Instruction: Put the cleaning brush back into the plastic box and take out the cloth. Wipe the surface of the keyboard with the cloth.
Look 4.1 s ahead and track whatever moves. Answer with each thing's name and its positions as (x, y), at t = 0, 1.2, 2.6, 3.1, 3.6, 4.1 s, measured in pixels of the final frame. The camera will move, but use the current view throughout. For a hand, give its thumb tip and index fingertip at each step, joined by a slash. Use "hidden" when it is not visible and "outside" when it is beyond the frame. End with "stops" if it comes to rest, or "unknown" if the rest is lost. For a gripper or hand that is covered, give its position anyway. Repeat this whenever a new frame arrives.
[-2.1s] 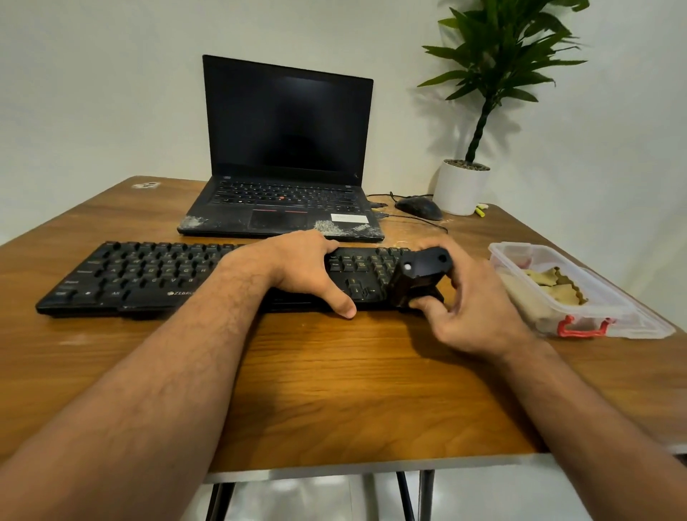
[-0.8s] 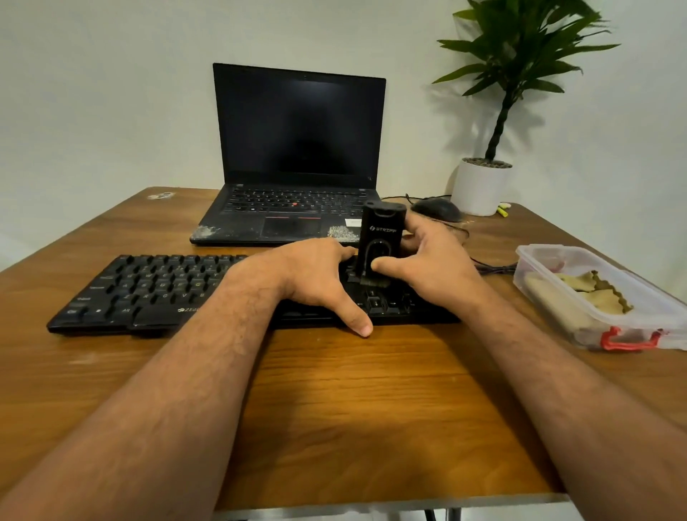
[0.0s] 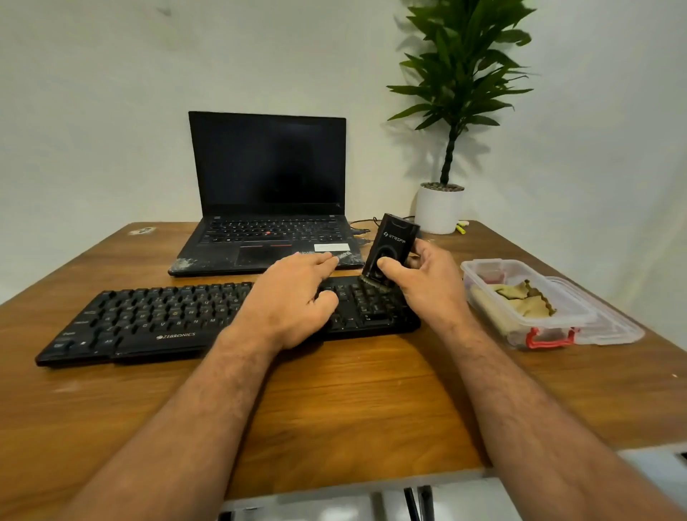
black cleaning brush: (390, 252) (471, 349) (471, 349) (471, 349) hidden hidden
yellow-tan cloth: (526, 299) (517, 299) (235, 345) (211, 322) (169, 273) (83, 308)
left hand: (333, 290)/(337, 253) (425, 305)/(434, 278) (250, 278)/(258, 298) (178, 268)/(198, 276) (90, 286)/(95, 293) (87, 299)/(95, 299)
right hand: (379, 257)/(386, 239) (530, 282)/(516, 270) (242, 308)/(237, 291) (199, 280)/(202, 290) (156, 259)/(166, 270) (77, 310)/(56, 313)

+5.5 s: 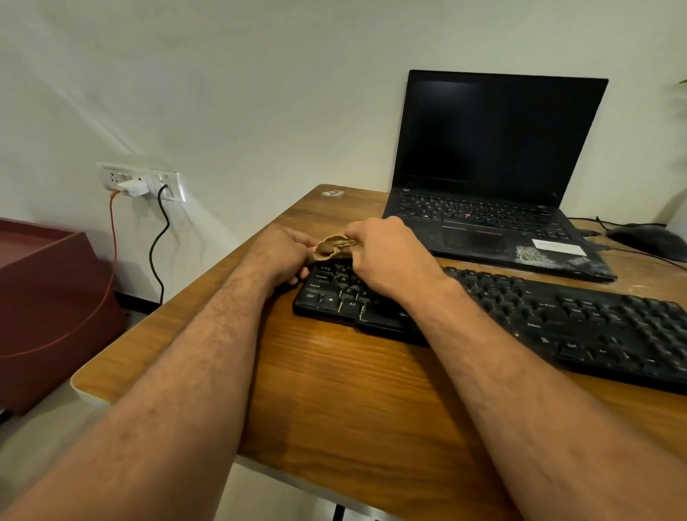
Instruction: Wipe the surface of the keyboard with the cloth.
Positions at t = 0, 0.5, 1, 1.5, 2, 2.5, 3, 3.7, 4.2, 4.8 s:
yellow-tan cloth: (334, 248) (313, 305) (327, 281) (334, 286) (339, 257) (351, 257) (334, 305) (333, 272) (339, 274) (335, 308)
right hand: (354, 244)/(340, 252) (326, 311)/(285, 299) (335, 279)/(331, 295) (339, 282)/(324, 283) (356, 258)/(323, 257) (375, 257)/(337, 255) (360, 295)/(313, 303) (350, 271)/(325, 281) (361, 265)/(328, 272) (368, 296)/(313, 293)

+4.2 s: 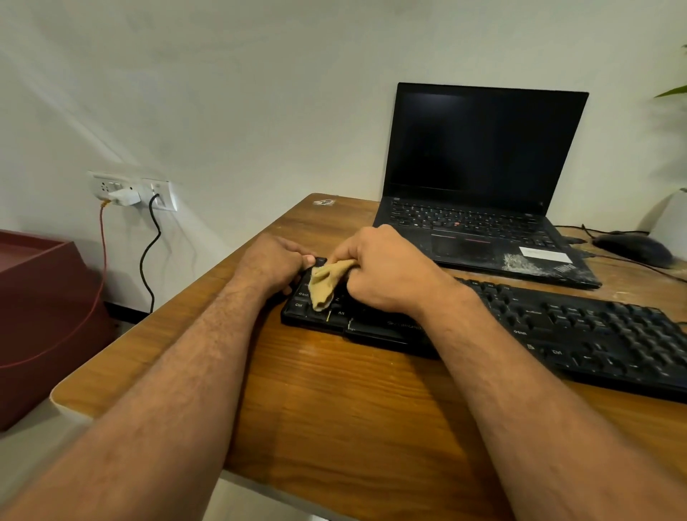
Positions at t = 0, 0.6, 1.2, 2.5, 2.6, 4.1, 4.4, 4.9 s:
yellow-tan cloth: (327, 283) (323, 317) (321, 316) (348, 311) (349, 287) (361, 299) (341, 283) (353, 270)
right hand: (350, 274)/(317, 281) (356, 304)/(301, 302) (352, 307)/(297, 306) (374, 297)/(335, 307) (375, 275)/(335, 277) (379, 287)/(351, 294) (374, 287)/(330, 288) (380, 264)/(345, 262)

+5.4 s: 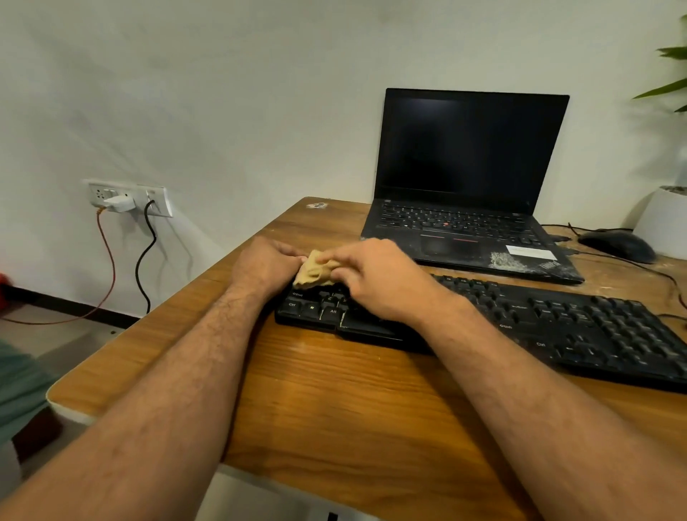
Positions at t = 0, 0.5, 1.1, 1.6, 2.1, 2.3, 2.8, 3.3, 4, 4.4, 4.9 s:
yellow-tan cloth: (316, 272) (316, 303) (340, 260) (316, 286) (338, 260) (335, 272) (321, 295) (333, 297) (358, 265) (343, 293) (345, 295)
left hand: (306, 256)/(309, 258) (306, 258)/(309, 259) (307, 257)/(310, 258) (305, 255)/(308, 257) (305, 255)/(310, 256) (306, 256)/(309, 256) (305, 256)/(311, 257) (307, 258)/(312, 258) (350, 278)/(324, 232) (360, 342)/(323, 230) (356, 352)/(319, 228)
right hand: (335, 268)/(315, 260) (347, 295)/(303, 296) (361, 251)/(334, 238) (331, 283)/(301, 275) (364, 264)/(338, 252) (365, 268)/(326, 252) (357, 294)/(305, 289) (369, 292)/(327, 297) (388, 272)/(351, 246) (370, 296)/(326, 281) (376, 301)/(327, 294)

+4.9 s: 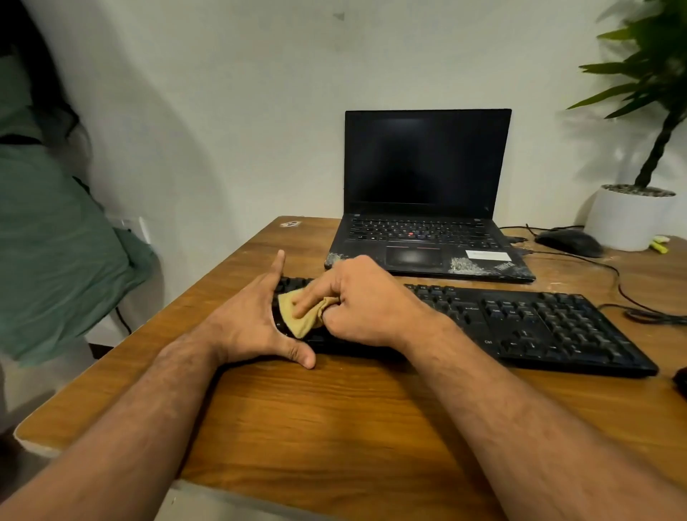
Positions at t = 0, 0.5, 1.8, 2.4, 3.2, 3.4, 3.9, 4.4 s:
yellow-tan cloth: (304, 312) (310, 283) (304, 308) (331, 283) (320, 312) (316, 300) (342, 281) (321, 290)
left hand: (317, 365)/(282, 248) (324, 349)/(291, 246) (321, 355)/(282, 252) (322, 355)/(284, 251) (323, 356)/(291, 249) (323, 355)/(292, 250) (324, 348)/(294, 251) (327, 351)/(294, 250)
right hand: (334, 315)/(288, 312) (327, 287)/(300, 273) (334, 313)/(288, 308) (354, 291)/(319, 276) (353, 314)/(310, 311) (345, 303)/(302, 289) (359, 277)/(334, 265) (347, 295)/(309, 273)

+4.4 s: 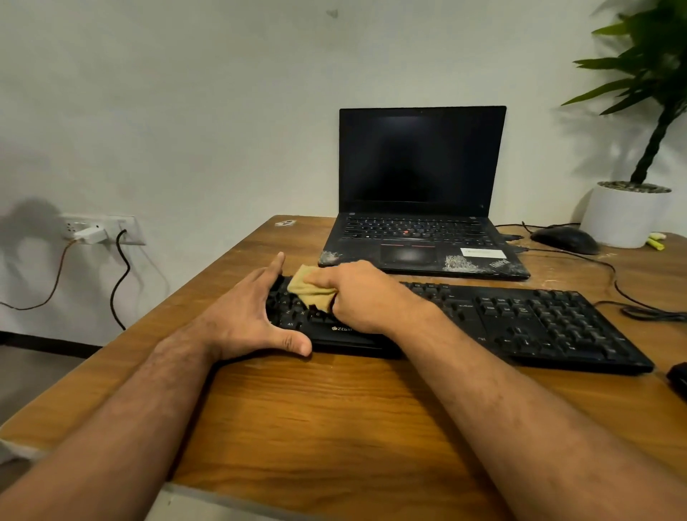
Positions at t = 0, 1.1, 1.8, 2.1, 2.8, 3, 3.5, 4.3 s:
yellow-tan cloth: (312, 288) (312, 318) (335, 270) (302, 295) (314, 277) (306, 298) (318, 289) (320, 318)
right hand: (339, 292)/(300, 271) (352, 313)/(302, 317) (355, 262)/(338, 268) (315, 289)/(280, 274) (322, 277)/(314, 274) (334, 299)/(294, 293) (343, 304)/(304, 291) (350, 315)/(306, 318)

